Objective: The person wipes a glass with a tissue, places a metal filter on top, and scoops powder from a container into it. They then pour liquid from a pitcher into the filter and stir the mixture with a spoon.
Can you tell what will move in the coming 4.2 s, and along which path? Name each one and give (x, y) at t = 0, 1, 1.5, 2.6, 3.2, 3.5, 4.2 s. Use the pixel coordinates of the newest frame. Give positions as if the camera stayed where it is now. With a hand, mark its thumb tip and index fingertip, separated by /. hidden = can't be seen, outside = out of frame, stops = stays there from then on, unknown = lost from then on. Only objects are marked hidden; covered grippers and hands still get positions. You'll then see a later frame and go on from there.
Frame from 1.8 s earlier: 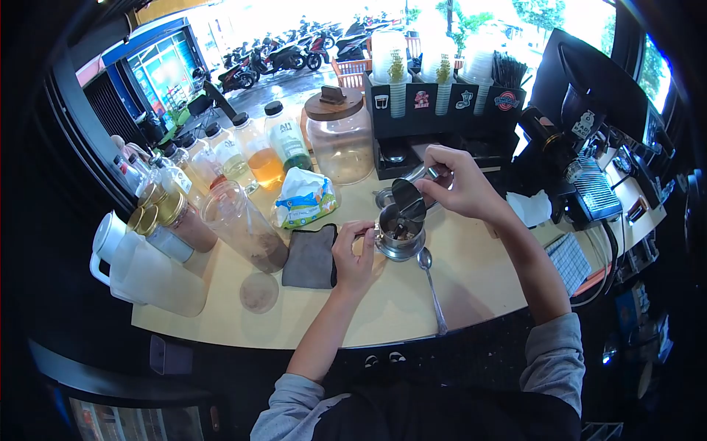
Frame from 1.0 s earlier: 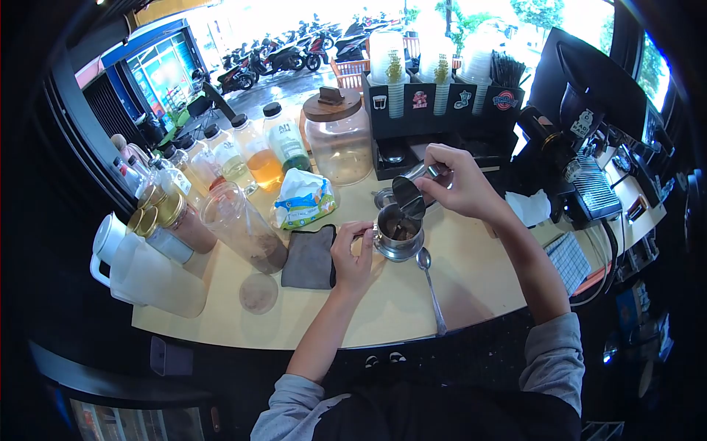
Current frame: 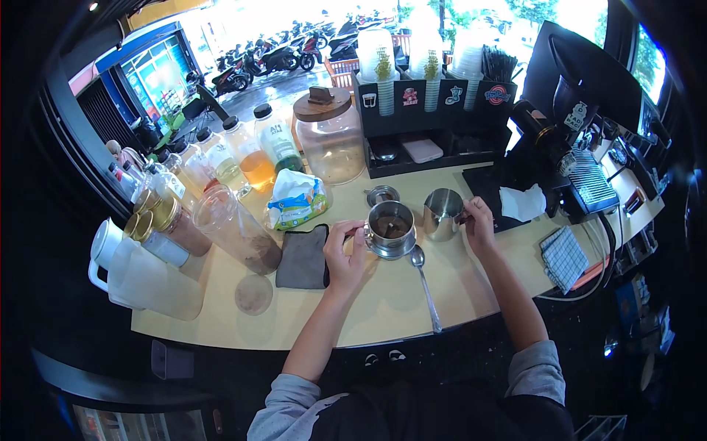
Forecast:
long metal spoon: (425, 287) (429, 291) (424, 284) (415, 218) (418, 215) (420, 217) (417, 221)
right hand: (464, 200)/(469, 209) (431, 283)/(430, 281) (434, 283)/(434, 281) (409, 225)/(409, 219) (416, 218)/(414, 214) (419, 222)/(414, 218) (417, 226)/(414, 219)

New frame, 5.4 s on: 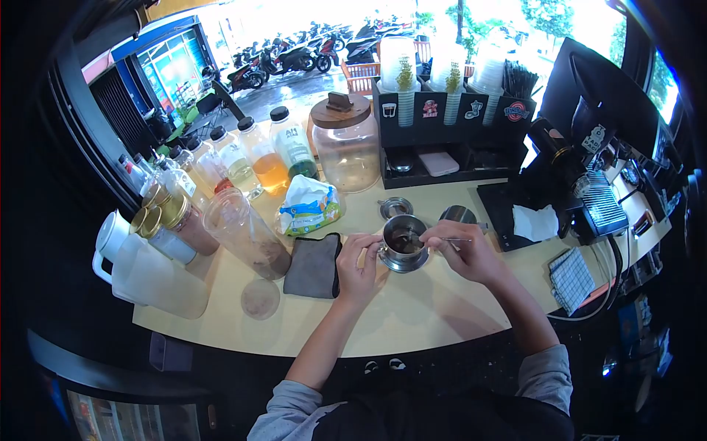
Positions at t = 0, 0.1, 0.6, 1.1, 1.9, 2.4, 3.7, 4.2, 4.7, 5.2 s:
small steel pitcher: (457, 218) (457, 218) (457, 218) (457, 218) (457, 218) (457, 218) (456, 232) (461, 220) (435, 201) (430, 205)
long metal spoon: (435, 240) (435, 238) (439, 236) (445, 234) (449, 237) (445, 231) (390, 204) (385, 193) stops
left hand: (377, 242)/(378, 237) (377, 242)/(378, 237) (379, 237)/(378, 239) (378, 237)/(383, 242) (379, 243)/(381, 247) (380, 239)/(382, 243) (395, 210)/(391, 205) (387, 197)/(382, 192) (385, 196)/(377, 196) (386, 201)/(377, 200)
right hand: (430, 243)/(427, 237) (430, 242)/(426, 239) (435, 239)/(429, 239) (445, 239)/(435, 240) (448, 236)/(439, 243) (441, 230)/(434, 236) (483, 227)/(482, 225) (486, 209)/(486, 217) (446, 189)/(462, 190) (434, 193)/(451, 189)

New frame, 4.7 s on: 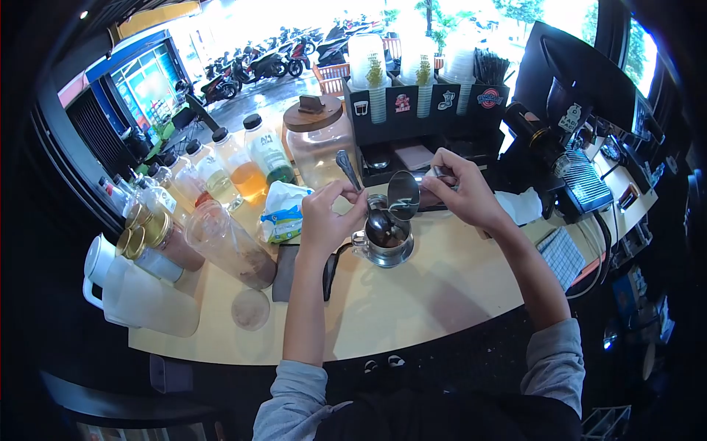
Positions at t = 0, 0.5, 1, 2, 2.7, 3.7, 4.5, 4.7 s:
small steel pitcher: (413, 194) (408, 198) (405, 201) (406, 194) (415, 201) (406, 190) (396, 197) (400, 191)
long metal spoon: (361, 194) (362, 195) (364, 195) (362, 193) (349, 192) (338, 191) stops
left hand: (363, 194)/(355, 195) (364, 199)/(355, 198) (367, 200)/(358, 198) (365, 193)/(356, 190) (346, 190)/(354, 195) (330, 184)/(340, 187) stops
right hand: (424, 181)/(440, 181) (412, 186)/(428, 180) (407, 190)/(426, 183) (412, 183)/(430, 177) (420, 186)/(439, 182) (408, 183)/(425, 174) (395, 194)/(414, 181) (401, 191)/(418, 178)

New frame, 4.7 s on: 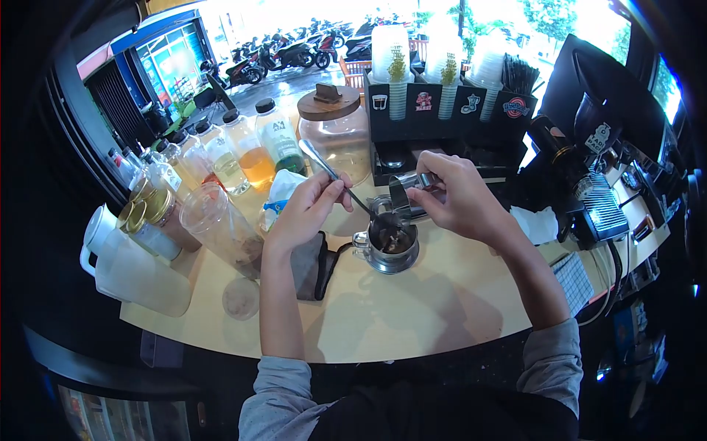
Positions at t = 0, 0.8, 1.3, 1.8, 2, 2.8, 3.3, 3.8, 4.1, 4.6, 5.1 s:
small steel pitcher: (409, 194) (404, 206) (415, 200) (445, 219) (441, 229) (443, 246) stops
long metal spoon: (345, 186) (345, 187) (347, 186) (355, 189) (365, 193) (406, 219) (422, 231) (428, 235) (420, 236) (420, 234) (426, 228)
left hand: (340, 182)/(349, 187) (342, 182)/(351, 187) (344, 182)/(353, 187) (356, 187)/(360, 192) (364, 190)/(368, 195) (399, 222)/(398, 210) (362, 232)/(368, 242) (358, 232)/(365, 242) (353, 231)/(360, 239) (352, 235)/(358, 238) (353, 235)/(354, 239)
right hand: (410, 194)/(431, 182) (405, 205)/(426, 193) (415, 198)/(434, 187) (460, 202)/(470, 207) (462, 215)/(470, 221) (416, 222)/(405, 209) (432, 232)/(423, 227) (443, 239)/(437, 237) (447, 242)/(443, 235) (450, 230)/(439, 223) (453, 214)/(433, 225)

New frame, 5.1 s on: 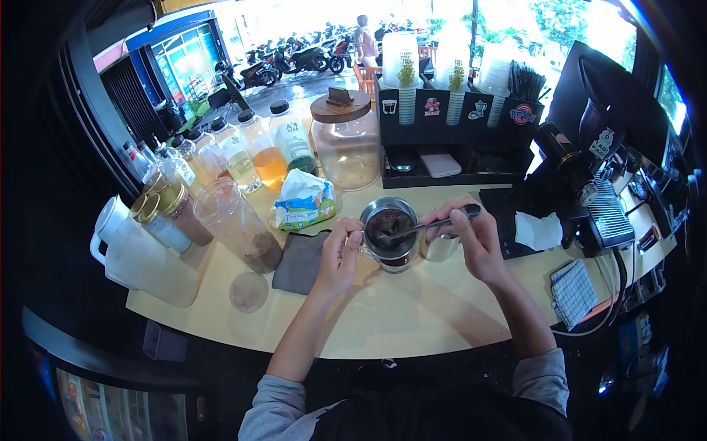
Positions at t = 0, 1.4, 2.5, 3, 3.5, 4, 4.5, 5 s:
right hand: (454, 212)/(435, 223) (454, 208)/(436, 223) (442, 209)/(430, 229) (440, 218)/(430, 234) (440, 212)/(431, 232) (447, 207)/(433, 230) (440, 203)/(429, 225) (444, 197)/(433, 220)

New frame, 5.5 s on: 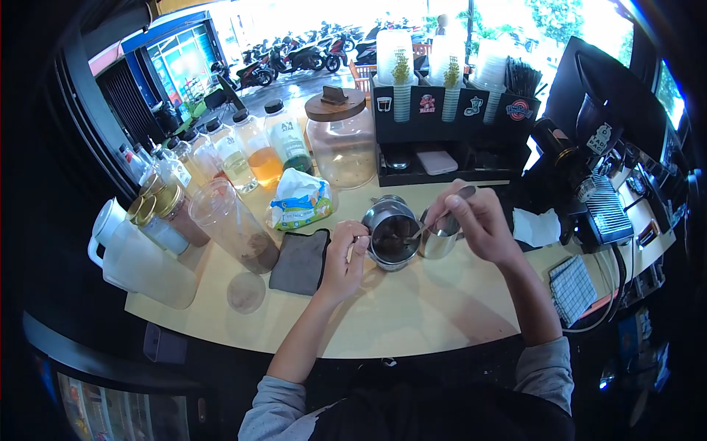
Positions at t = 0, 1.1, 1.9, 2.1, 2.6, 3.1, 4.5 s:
small steel pitcher: (440, 233) (440, 233) (440, 233) (440, 233) (440, 233) (440, 233) (406, 189)
long metal spoon: (434, 219) (430, 221) (433, 205) (428, 209) (412, 236) (377, 224) (341, 217)
left hand: (366, 236)/(365, 240) (365, 238)/(364, 241) (356, 227)/(362, 233) (360, 228)/(366, 234) (364, 230)/(358, 222) (386, 226)/(387, 217) (342, 212)/(331, 212)
right hand: (444, 200)/(434, 220) (435, 199)/(425, 227) (466, 183)/(447, 190) (445, 199)/(435, 199) (406, 241)/(410, 232) (447, 220)/(443, 206) (411, 174)/(431, 170)

